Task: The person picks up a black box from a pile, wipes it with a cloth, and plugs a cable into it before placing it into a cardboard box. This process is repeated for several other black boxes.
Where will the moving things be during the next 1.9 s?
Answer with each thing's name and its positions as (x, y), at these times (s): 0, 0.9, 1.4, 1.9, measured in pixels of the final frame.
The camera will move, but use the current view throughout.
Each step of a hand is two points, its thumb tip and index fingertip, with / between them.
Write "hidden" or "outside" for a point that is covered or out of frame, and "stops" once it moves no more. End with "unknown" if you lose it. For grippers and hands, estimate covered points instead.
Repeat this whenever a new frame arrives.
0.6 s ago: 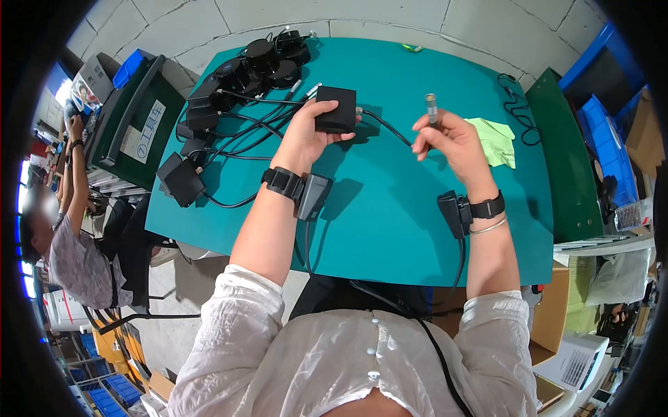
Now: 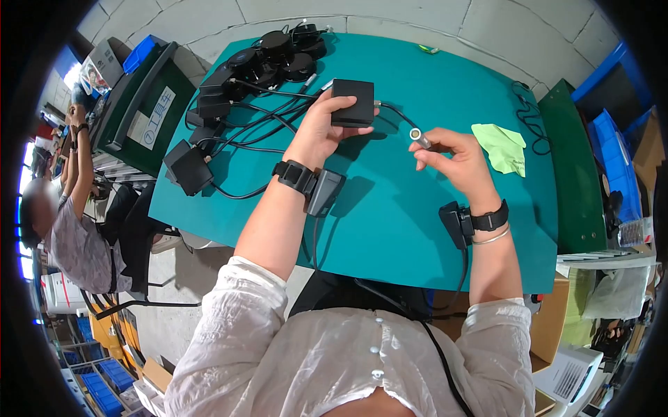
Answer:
black box with cable: (353, 103) (365, 89) (375, 100) (403, 117)
left hand: (355, 99)/(357, 87) (375, 112)/(366, 76) (343, 78)/(378, 82) (358, 85)/(408, 107)
right hand: (417, 156)/(415, 150) (444, 141)/(438, 133) (436, 138)/(438, 131) (417, 151)/(415, 115)

